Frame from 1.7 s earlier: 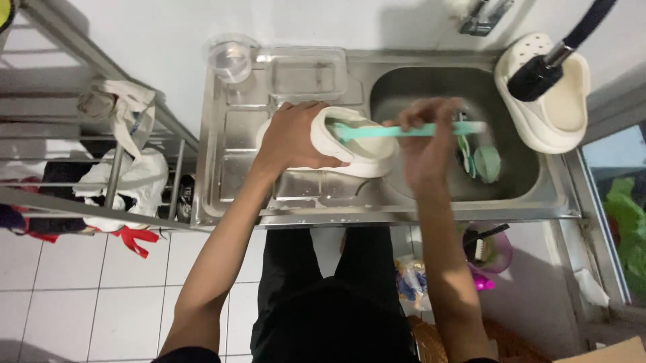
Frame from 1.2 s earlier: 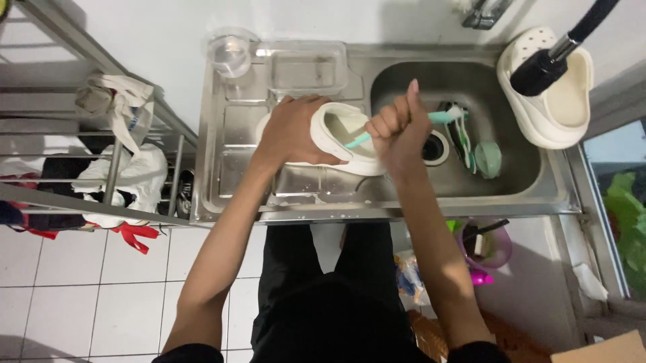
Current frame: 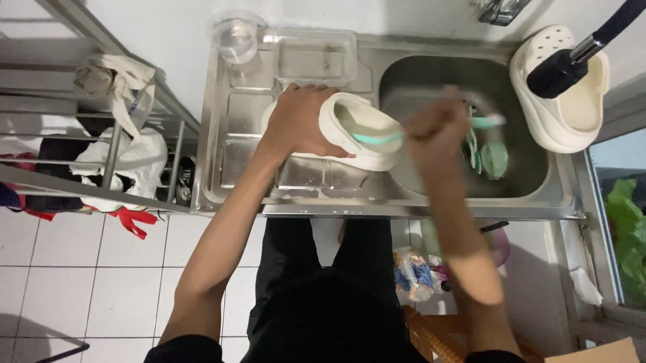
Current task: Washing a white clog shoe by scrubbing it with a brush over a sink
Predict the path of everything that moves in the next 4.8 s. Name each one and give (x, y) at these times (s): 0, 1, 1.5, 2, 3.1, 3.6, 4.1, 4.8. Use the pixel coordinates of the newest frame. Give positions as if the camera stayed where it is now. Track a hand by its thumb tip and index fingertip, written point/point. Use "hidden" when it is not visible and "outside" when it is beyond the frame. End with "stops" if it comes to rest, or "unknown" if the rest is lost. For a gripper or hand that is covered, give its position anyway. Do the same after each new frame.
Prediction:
mint green long-handled brush: (416, 132) (405, 119) (386, 134) (400, 132) (376, 132) (380, 130) (386, 128) (398, 133)
left hand: (353, 157)/(345, 103) (352, 159)/(340, 105) (355, 159)/(343, 106) (355, 158)/(342, 108) (317, 160)/(304, 101) (318, 163)/(308, 102) (320, 160)/(312, 104) (322, 160)/(315, 103)
right hand: (451, 91)/(445, 122) (479, 91)/(451, 113) (381, 133)/(377, 125) (389, 129)/(395, 131) (350, 130)/(348, 124) (354, 130)/(354, 122) (362, 130)/(360, 120) (374, 131)/(369, 125)

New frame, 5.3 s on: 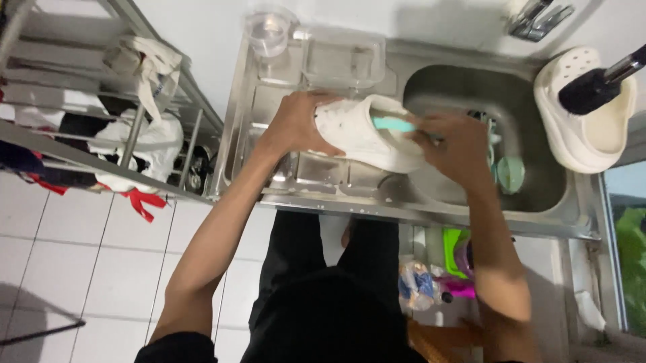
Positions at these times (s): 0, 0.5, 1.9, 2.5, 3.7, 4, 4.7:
white clog shoe: (363, 132) (366, 134) (370, 130) (378, 129) stops
mint green long-handled brush: (428, 132) (430, 133) (441, 133) (481, 151) (439, 121) (468, 137) (507, 130)
left hand: (344, 153)/(345, 98) (344, 155)/(345, 99) (348, 155)/(358, 98) (397, 162)/(396, 88) (398, 155)/(394, 95) stops
right hand: (401, 126)/(398, 123) (408, 130)/(408, 124) (424, 130)/(441, 136) (466, 141)/(476, 148) (465, 109)/(454, 118) (481, 127)/(488, 110) (534, 109)/(536, 112)

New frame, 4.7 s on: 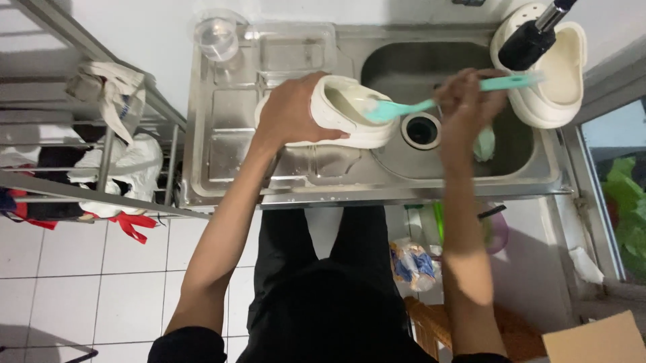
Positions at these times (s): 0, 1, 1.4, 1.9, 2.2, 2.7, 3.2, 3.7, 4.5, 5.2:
mint green long-handled brush: (452, 96) (429, 105) (408, 144) (388, 151) (404, 141) (414, 158) (404, 161) (400, 153) (408, 151) (377, 126)
left hand: (349, 137)/(338, 80) (349, 137)/(337, 79) (347, 133)/(335, 78) (349, 130)/(334, 77) (351, 123)/(329, 78) (351, 127)/(326, 82) (353, 123)/(327, 78) (342, 125)/(335, 71) (336, 135)/(333, 73) (335, 133)/(335, 72)
right hand: (472, 71)/(475, 73) (448, 93)/(441, 94) (404, 165)/(395, 141) (387, 171)/(391, 137) (402, 152)/(399, 138) (409, 163)/(410, 150) (403, 165)/(400, 147) (386, 152)/(394, 150) (391, 144)/(402, 145) (364, 121)/(371, 130)

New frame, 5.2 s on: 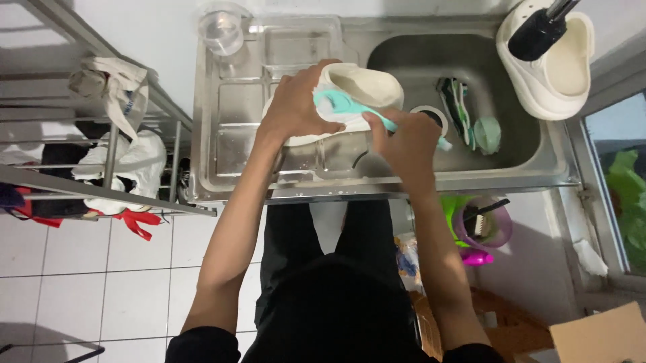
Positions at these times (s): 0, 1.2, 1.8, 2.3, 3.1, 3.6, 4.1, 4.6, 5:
white clog shoe: (335, 104) (331, 102) (331, 129) (331, 126) (327, 130) (328, 132) (325, 129) (340, 127) (345, 130)
mint green long-handled brush: (384, 120) (419, 148) (401, 151) (374, 156) (364, 153) (379, 148) (376, 153) (378, 152) (380, 160)
left hand: (342, 128)/(343, 67) (348, 130)/(323, 55) (361, 123)/(337, 106) (356, 122)/(338, 114) (338, 100)/(313, 117) (341, 103)/(320, 119) (312, 75)/(332, 112) (343, 91)/(339, 117) (347, 93)/(346, 121)
right hand: (371, 115)/(378, 125) (405, 147)/(410, 148) (402, 152)/(393, 142) (385, 167)/(372, 142) (375, 165)/(362, 135) (382, 157)/(375, 130) (380, 167)/(374, 141) (385, 170)/(377, 139) (386, 184)/(381, 144)

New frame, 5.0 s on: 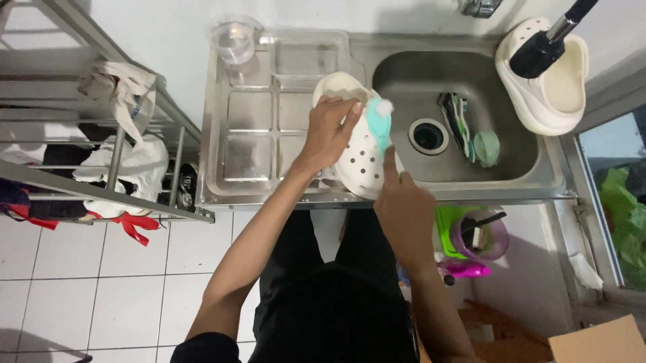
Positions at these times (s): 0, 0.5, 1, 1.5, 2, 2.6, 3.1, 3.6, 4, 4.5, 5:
white clog shoe: (355, 136) (355, 130) (359, 136) (359, 128) (357, 111) (354, 110) (353, 104) (353, 103) (359, 105) stops
mint green long-handled brush: (388, 166) (392, 175) (426, 174) (364, 191) (359, 183) (360, 174) (353, 186) (350, 181) (368, 147) (366, 145) (375, 136)
left hand: (359, 101)/(356, 127) (362, 93)/(355, 127) (374, 111)/(361, 123) (354, 86)/(373, 108) (357, 66)/(378, 76) (347, 66)/(379, 74) (342, 61)/(376, 71) (339, 61)/(371, 79) (346, 63)/(380, 77) (358, 64)/(384, 79) (375, 59)/(378, 84)
right hand: (393, 189)/(390, 150) (394, 190)/(391, 157) (425, 187)/(422, 164) (368, 203)/(370, 170) (368, 200)/(364, 164) (366, 185)/(367, 150) (356, 202)/(357, 166) (355, 189)/(357, 162) (370, 167)/(372, 129) (369, 168)/(373, 127) (380, 155)/(379, 120)

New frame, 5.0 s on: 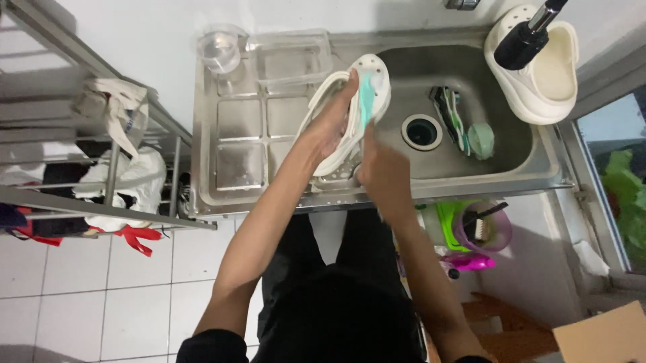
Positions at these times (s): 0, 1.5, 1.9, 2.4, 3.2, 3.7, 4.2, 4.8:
mint green long-handled brush: (364, 141) (361, 169) (357, 166) (354, 136) (367, 135) (356, 140) (354, 150) (350, 178)
left hand: (357, 65)/(364, 89) (355, 72)/(357, 79) (353, 71)/(361, 80) (345, 74)/(371, 80) (344, 65)/(372, 79) (338, 61)/(348, 73) (338, 61)/(351, 72) (338, 60)/(366, 71)
right hand: (370, 160)/(367, 125) (367, 185)/(365, 145) (368, 176)/(365, 140) (359, 149)/(364, 116) (369, 153)/(369, 118) (357, 152)/(362, 118) (358, 165)/(360, 135) (355, 188)/(356, 154)

